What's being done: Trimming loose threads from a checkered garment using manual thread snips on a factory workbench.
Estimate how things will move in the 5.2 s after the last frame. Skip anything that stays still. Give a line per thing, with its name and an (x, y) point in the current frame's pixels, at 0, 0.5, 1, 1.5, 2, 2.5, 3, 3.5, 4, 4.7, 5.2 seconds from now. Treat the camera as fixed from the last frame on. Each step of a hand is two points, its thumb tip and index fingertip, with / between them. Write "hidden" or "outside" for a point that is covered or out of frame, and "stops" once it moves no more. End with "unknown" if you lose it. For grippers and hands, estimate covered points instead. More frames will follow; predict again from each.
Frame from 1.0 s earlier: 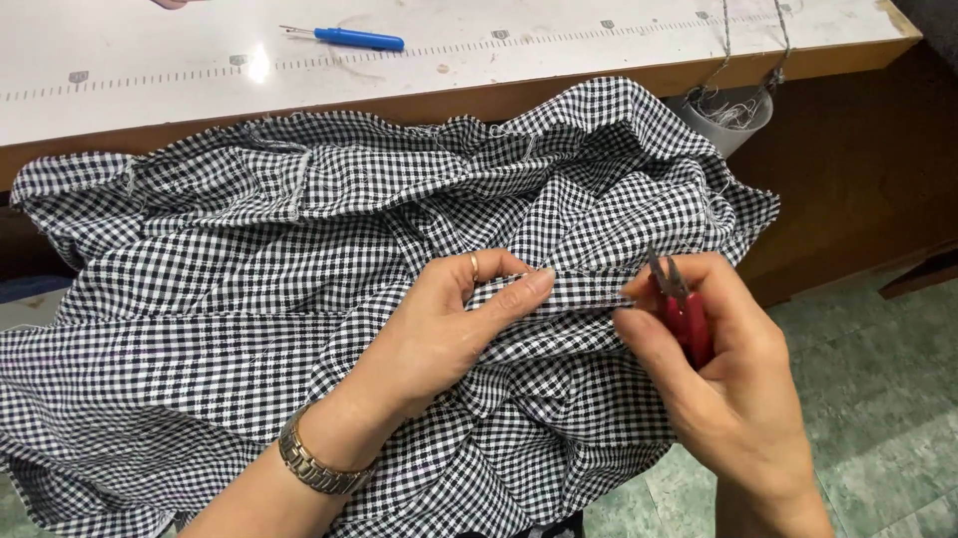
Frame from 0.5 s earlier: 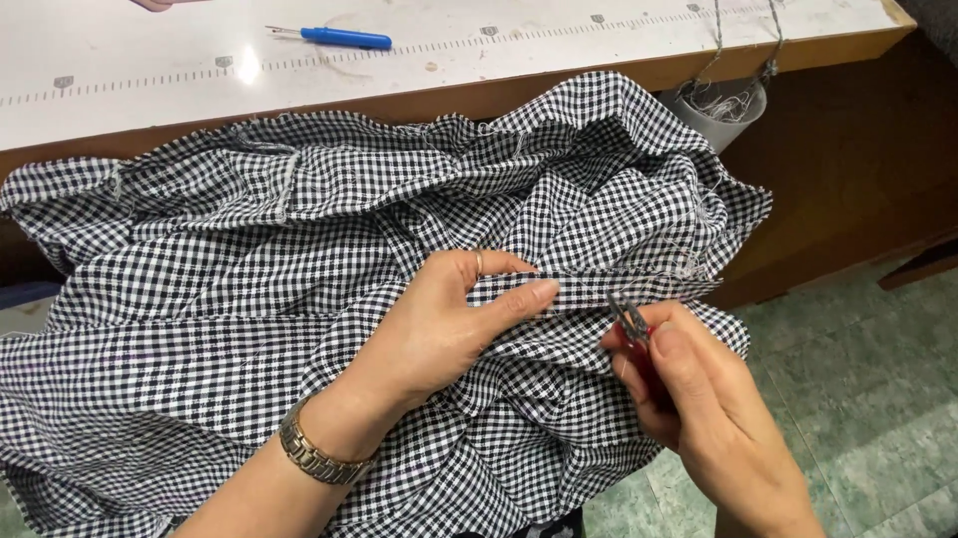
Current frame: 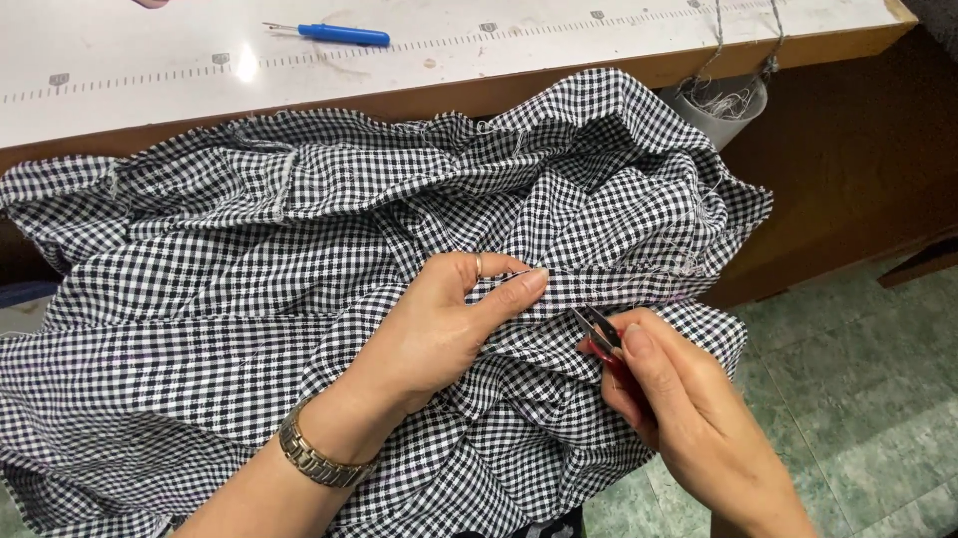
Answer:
left hand: (549, 277)/(543, 320) (549, 278)/(542, 320) (550, 279)/(545, 320) (548, 280)/(549, 317) (557, 295)/(551, 321) (557, 300)/(554, 322) stops

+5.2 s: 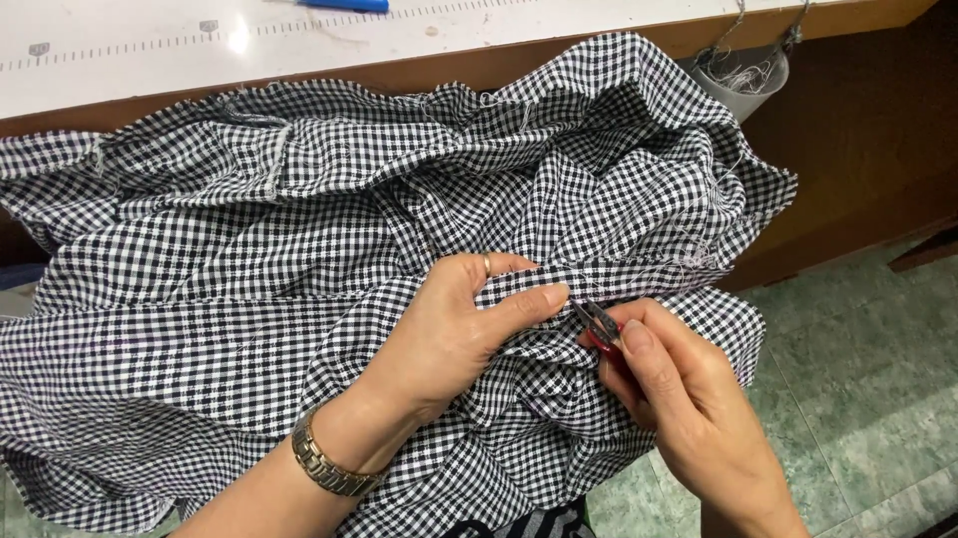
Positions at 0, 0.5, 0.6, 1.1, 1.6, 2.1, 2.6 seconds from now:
red thread snips: (608, 342) (601, 337) (598, 336) (641, 329) (682, 336) (623, 340) (662, 329)
left hand: (572, 290)/(553, 316) (573, 289)/(553, 318) (573, 290)/(554, 319) (553, 267)/(562, 300) (541, 261)/(533, 307) stops
right hand: (630, 329)/(593, 346) (606, 324)/(582, 345) (604, 325)/(581, 344) (622, 328)/(594, 342) (601, 339)/(608, 335) (540, 342)/(567, 337) (597, 326)/(605, 340)

